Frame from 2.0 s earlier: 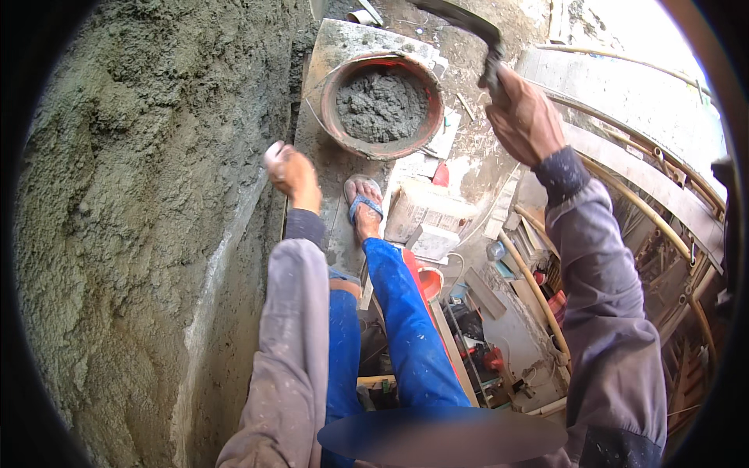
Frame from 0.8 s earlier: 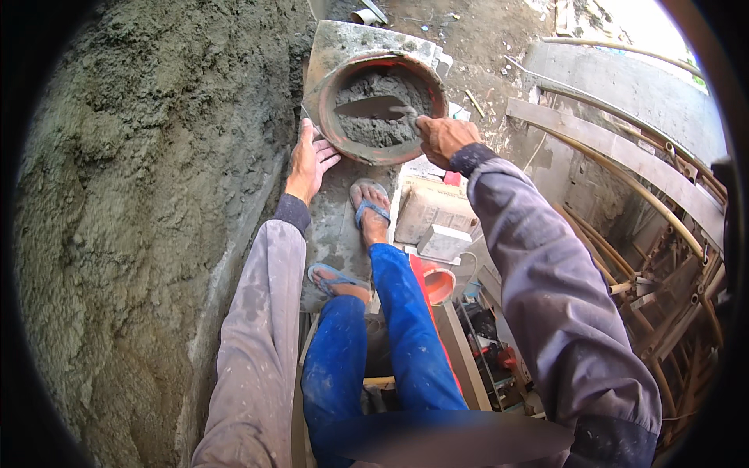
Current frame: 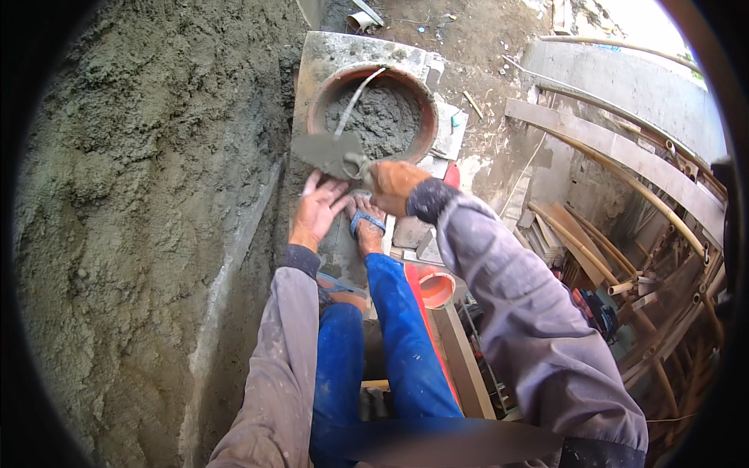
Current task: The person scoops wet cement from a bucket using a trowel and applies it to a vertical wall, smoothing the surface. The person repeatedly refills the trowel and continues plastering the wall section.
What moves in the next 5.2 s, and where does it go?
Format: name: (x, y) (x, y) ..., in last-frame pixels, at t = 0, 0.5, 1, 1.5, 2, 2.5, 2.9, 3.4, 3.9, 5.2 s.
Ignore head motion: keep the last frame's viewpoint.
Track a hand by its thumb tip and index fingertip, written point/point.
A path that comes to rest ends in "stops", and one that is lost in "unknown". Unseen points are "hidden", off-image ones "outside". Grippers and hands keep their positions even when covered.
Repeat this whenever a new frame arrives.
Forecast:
orange cement bucket: (372, 115) (369, 121) (386, 150) (320, 420) outside outside outside outside outside outside
steel trowel with wooden handle: (337, 158) (430, 141) (416, 141) (349, 358) outside hidden outside outside outside outside
left hand: (330, 189)/(325, 168) (332, 151)/(332, 141) (354, 185)/(339, 168) (292, 393)/(276, 369) (282, 458)/(281, 448) outside outside outside outside outside
right hand: (373, 192)/(376, 183) (433, 200)/(445, 194) (434, 193)/(439, 178) (378, 379)/(383, 359) outside outside outside outside outside outside

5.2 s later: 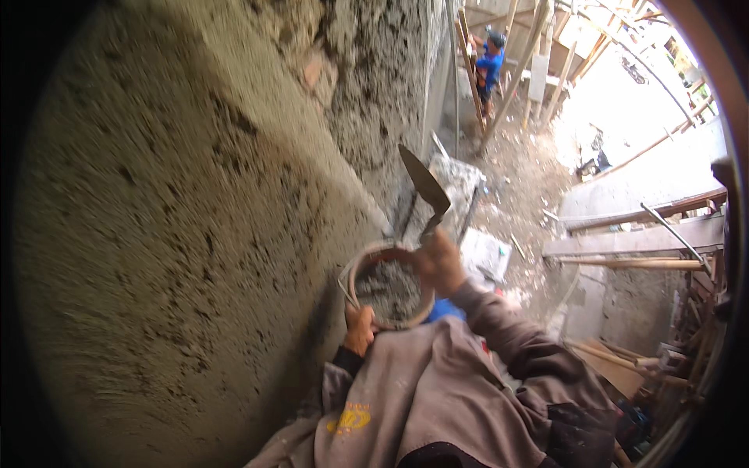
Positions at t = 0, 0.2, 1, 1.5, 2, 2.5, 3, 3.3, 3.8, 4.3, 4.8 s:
orange cement bucket: (390, 288) (398, 277) (409, 254) (396, 256) (391, 279) (406, 268) (411, 254) (407, 246) (380, 272) (396, 276) (413, 264)
steel trowel with wooden handle: (429, 191) (427, 251) (417, 269) (471, 210) (360, 167) (424, 276) (415, 269) (430, 251) (488, 121) (438, 240) (408, 283)
left hand: (376, 315)/(368, 306) (375, 298)/(359, 281) (380, 277)/(370, 250) (371, 280)/(358, 268) (360, 318)/(355, 295) (378, 286)/(369, 251) (377, 277)/(367, 265) (375, 270)/(366, 261) (362, 313)/(357, 309) (365, 301)/(356, 290) (376, 286)/(367, 261)
right hand: (413, 258)/(420, 241) (454, 279)/(454, 275) (427, 292)/(433, 292) (461, 260)/(460, 255) (346, 221)/(361, 191) (442, 295)/(445, 295) (426, 292)/(430, 295) (441, 286)/(444, 286) (431, 142)/(441, 139) (464, 278)/(466, 272) (421, 310)/(428, 309)

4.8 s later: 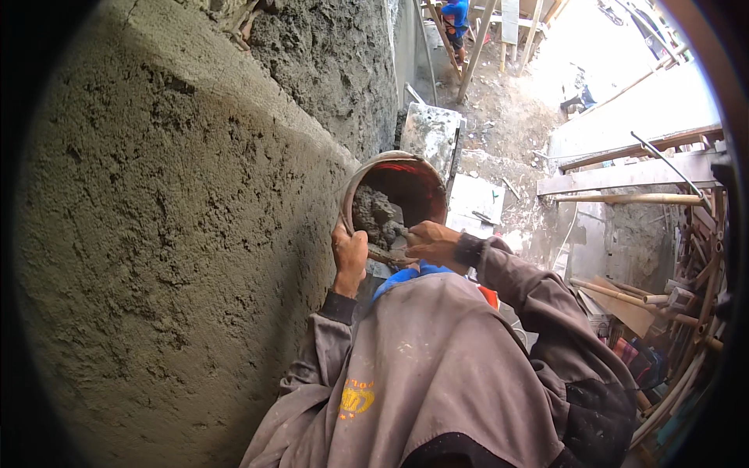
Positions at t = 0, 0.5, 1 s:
orange cement bucket: (394, 207) (388, 201) (361, 243)
steel trowel with wooden handle: (392, 227) (412, 194) (408, 67)
left hand: (359, 235)/(347, 212) (357, 231)/(344, 217) (350, 276)/(342, 266)
right hand: (410, 253)/(418, 252) (425, 232)/(433, 232) (373, 106)/(382, 102)

